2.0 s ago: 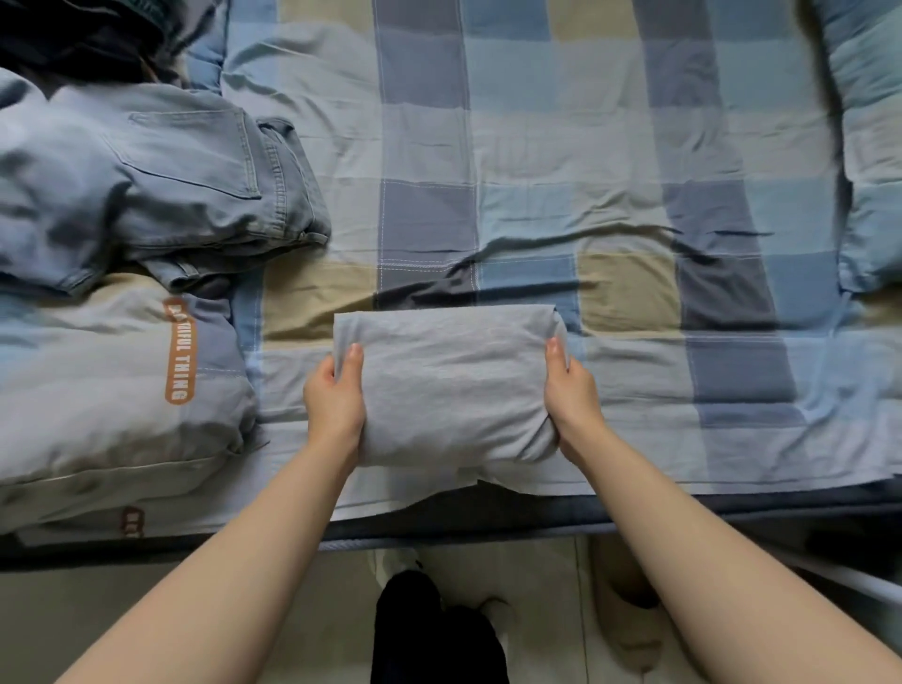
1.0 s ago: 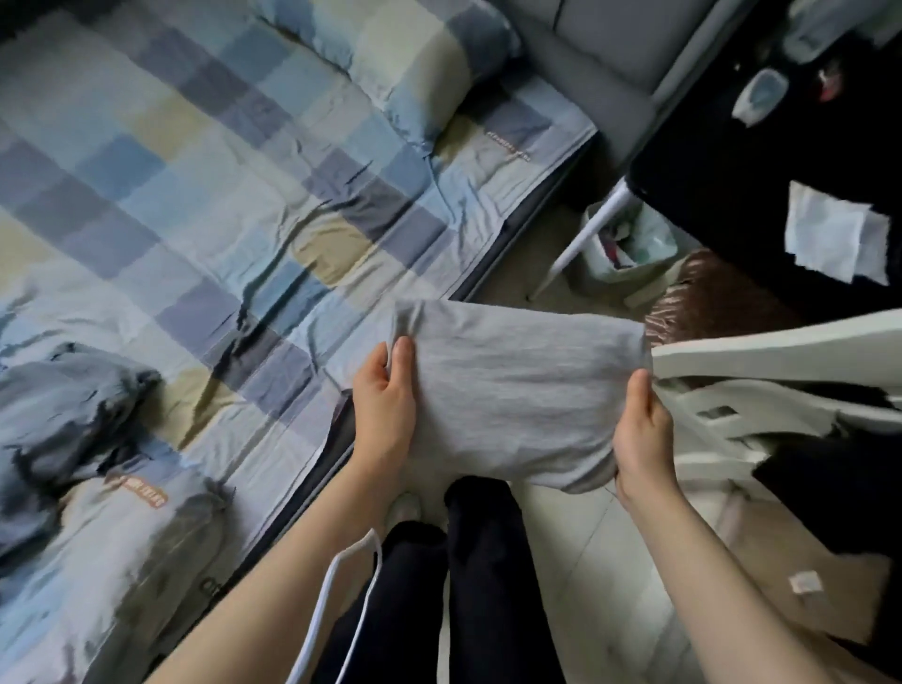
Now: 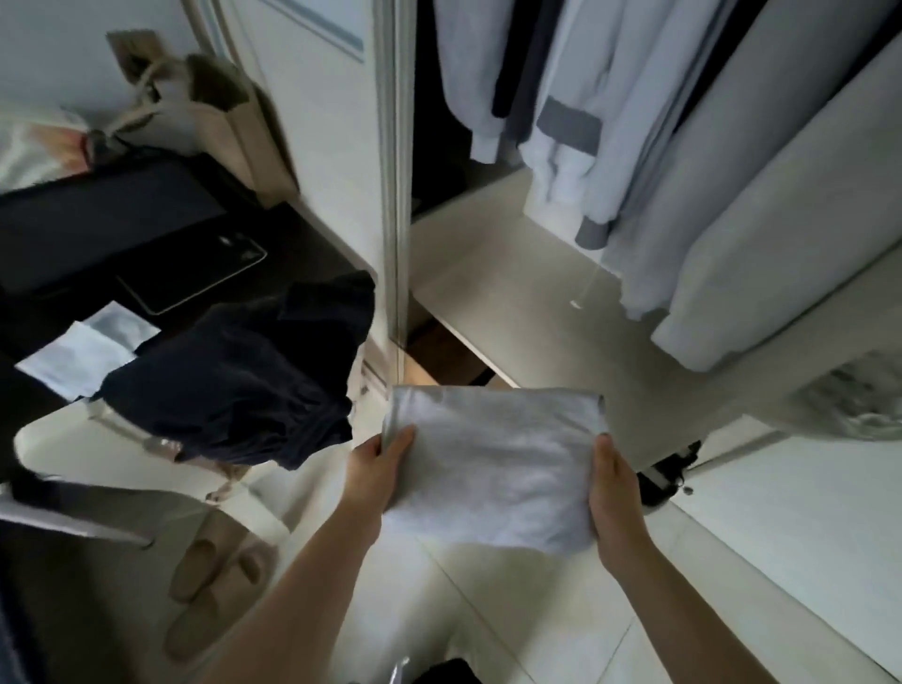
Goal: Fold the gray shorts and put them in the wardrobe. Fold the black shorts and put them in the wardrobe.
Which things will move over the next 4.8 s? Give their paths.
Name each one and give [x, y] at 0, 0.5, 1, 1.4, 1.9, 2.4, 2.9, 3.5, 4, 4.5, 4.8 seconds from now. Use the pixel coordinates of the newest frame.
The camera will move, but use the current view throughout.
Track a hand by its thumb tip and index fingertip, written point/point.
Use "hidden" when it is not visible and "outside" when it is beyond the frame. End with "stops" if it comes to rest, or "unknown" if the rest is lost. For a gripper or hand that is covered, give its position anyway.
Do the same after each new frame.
gray shorts: [493, 465] [539, 393] [572, 371] [571, 376] [574, 373] [560, 378] [560, 378] [560, 378] [560, 378] [560, 378] hidden
black cargo shorts: [247, 374] [247, 374] [247, 374] [247, 374] [247, 374] [247, 374] [247, 374] [275, 372] [276, 426] [154, 332] [95, 277]
left hand: [411, 428]/[411, 440] [499, 369]/[492, 357] [523, 349]/[525, 341] [523, 356]/[521, 357] [519, 357]/[515, 349] [465, 396]/[470, 389] [265, 516]/[265, 503] [315, 453]/[246, 404] [166, 405]/[138, 358] outside outside
right hand: [604, 431]/[580, 438] [614, 406]/[610, 414] [632, 402]/[639, 416] [614, 415]/[632, 420] [621, 417]/[627, 424] [544, 409]/[561, 394] [406, 437]/[406, 422] [257, 391]/[279, 394] [179, 327]/[45, 313] outside unknown

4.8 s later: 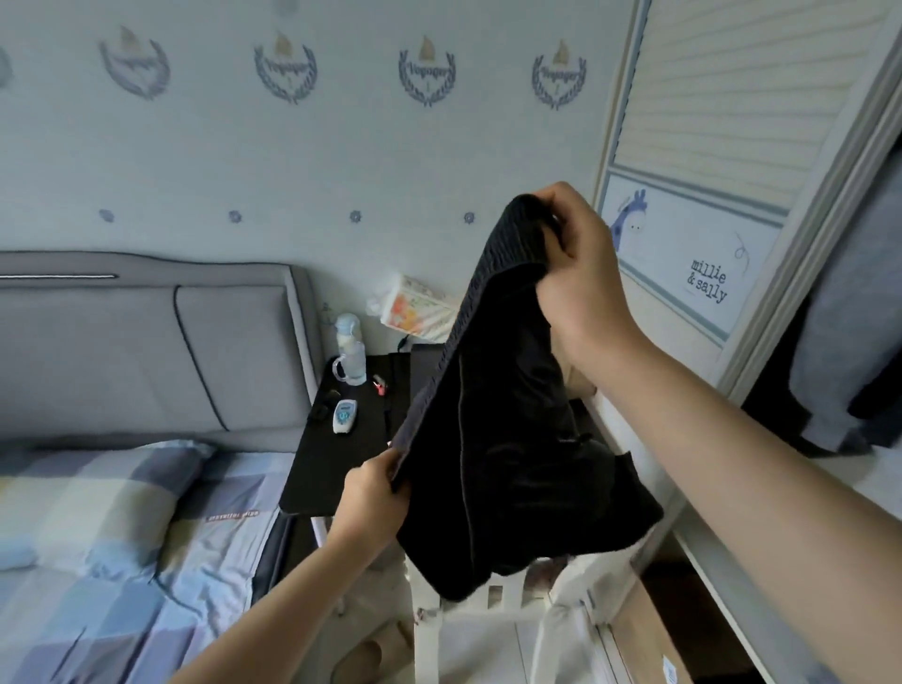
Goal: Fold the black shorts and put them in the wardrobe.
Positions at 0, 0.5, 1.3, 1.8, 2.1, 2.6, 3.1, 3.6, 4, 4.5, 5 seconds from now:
black cargo shorts: [507, 437] [312, 458] hidden hidden outside outside outside outside outside outside outside
left hand: [399, 475]/[416, 474] outside unknown
right hand: [525, 225]/[514, 230] [540, 245]/[545, 300] outside unknown

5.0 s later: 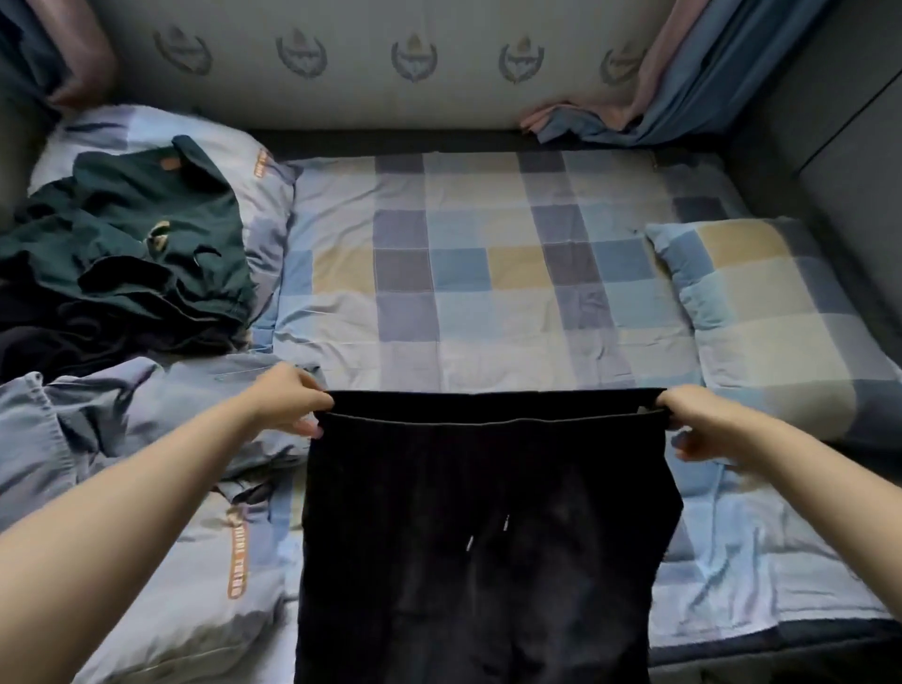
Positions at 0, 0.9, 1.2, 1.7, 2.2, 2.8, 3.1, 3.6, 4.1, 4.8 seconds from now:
black cargo shorts: [482, 543] [469, 498] [466, 513] [454, 506] [445, 509] [411, 524] [401, 524] [399, 525] [414, 519] [404, 514]
left hand: [320, 409]/[321, 413] [497, 504]/[498, 481] [586, 525]/[592, 491] [615, 538]/[595, 532] [514, 563]/[539, 541] [316, 595]/[307, 585] [325, 628]/[312, 604] [286, 647]/[291, 646] [295, 642]/[287, 637] [324, 647]/[324, 646]
right hand: [669, 414]/[665, 415] [585, 440]/[586, 439] [577, 427]/[581, 431] [548, 414]/[552, 422] [544, 414]/[542, 408] [395, 397]/[404, 387] [367, 402]/[378, 393] [379, 402]/[375, 399] [417, 457]/[421, 432] [438, 602]/[444, 588]

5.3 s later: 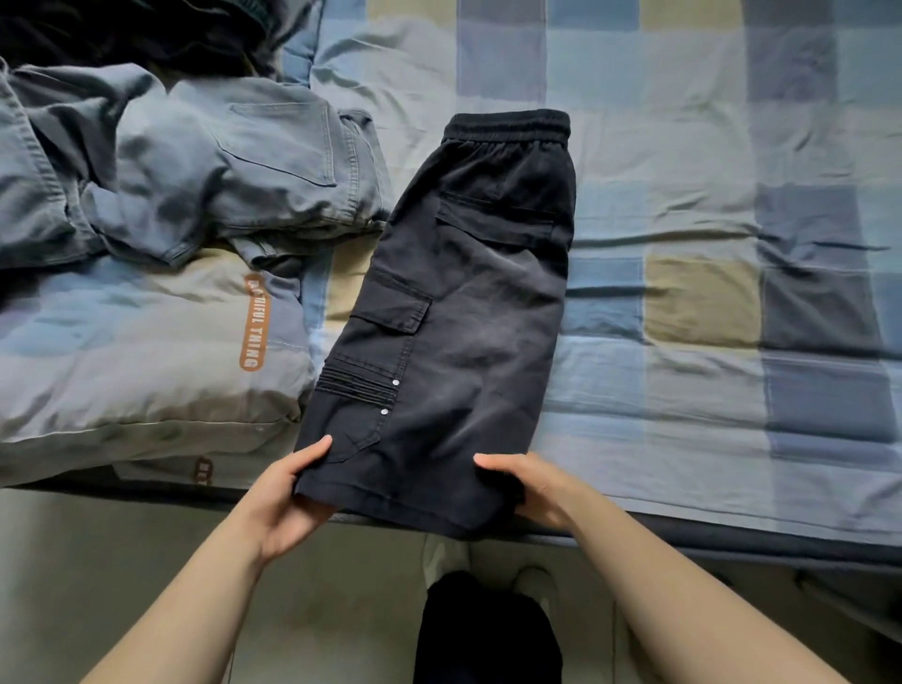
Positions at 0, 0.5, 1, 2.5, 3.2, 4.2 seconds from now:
black cargo shorts: [458, 327] [449, 323] [496, 363] [486, 344] [488, 343] [493, 303]
left hand: [333, 443]/[363, 439] [313, 423]/[355, 415] [369, 521]/[387, 516] [543, 361]/[560, 345] [423, 465]/[452, 444] [392, 361]/[399, 384]
right hand: [468, 460]/[475, 462] [463, 432]/[447, 422] [593, 474]/[599, 461] [569, 505]/[550, 463] [580, 483]/[548, 433] [582, 365]/[578, 398]

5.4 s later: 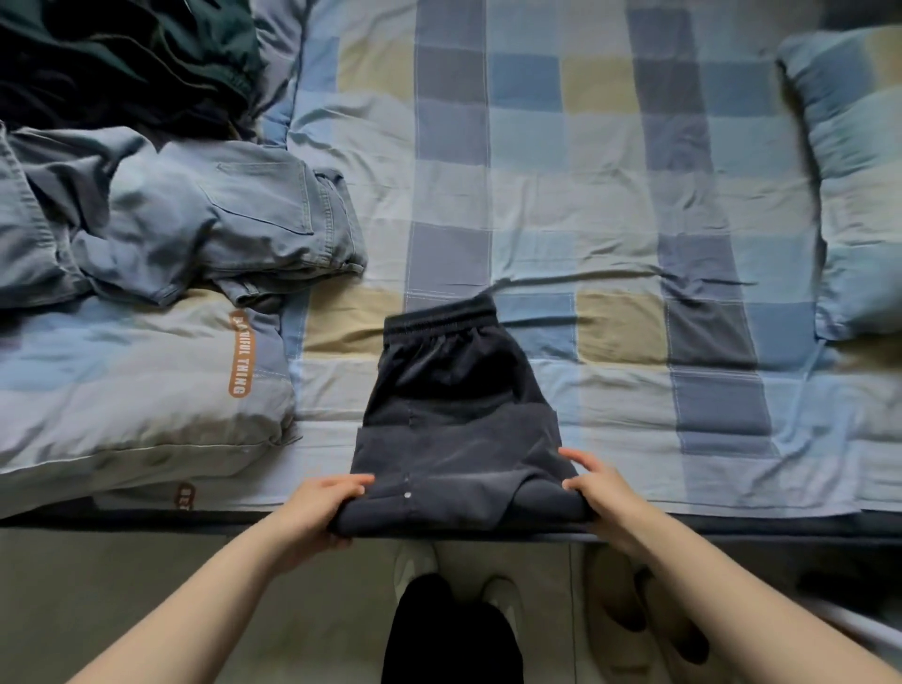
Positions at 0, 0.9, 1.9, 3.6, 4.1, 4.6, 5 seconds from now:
black cargo shorts: [458, 430] [454, 393] [611, 420] hidden hidden hidden hidden
left hand: [362, 492]/[381, 484] [391, 399]/[389, 401] [448, 362]/[462, 382] unknown
right hand: [568, 492]/[553, 450] [499, 372]/[502, 384] [777, 353]/[690, 378] unknown

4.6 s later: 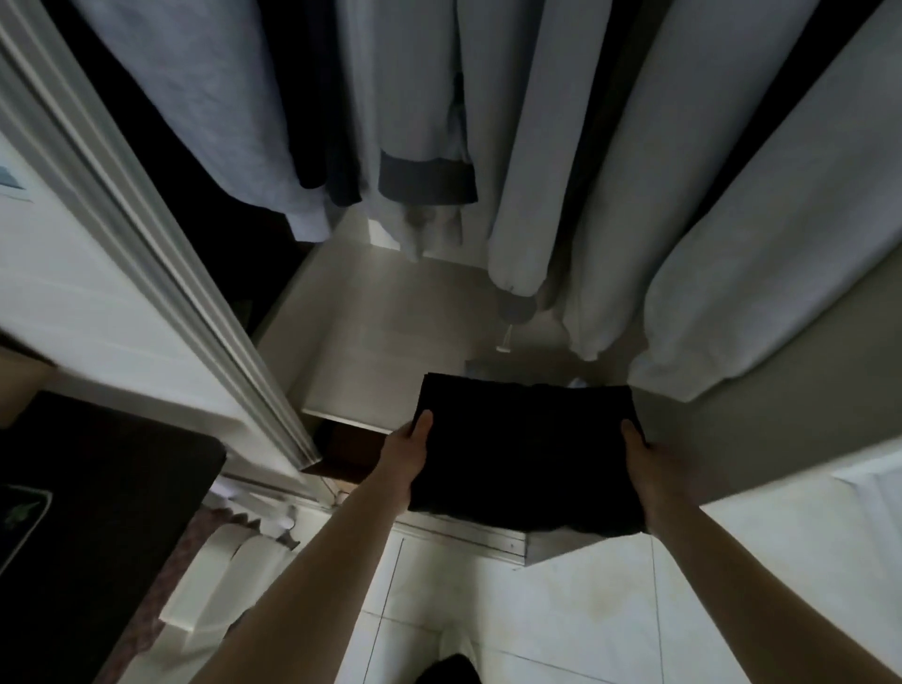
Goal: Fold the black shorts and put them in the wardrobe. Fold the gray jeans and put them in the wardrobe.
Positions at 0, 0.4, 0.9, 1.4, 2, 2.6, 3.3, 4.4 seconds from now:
black cargo shorts: [527, 454] [531, 391] [537, 392] [525, 401] [542, 400] [542, 400] hidden hidden
left hand: [429, 412]/[436, 428] [471, 367]/[466, 377] [468, 377]/[472, 375] [458, 408]/[454, 410] [432, 476]/[439, 470] outside unknown

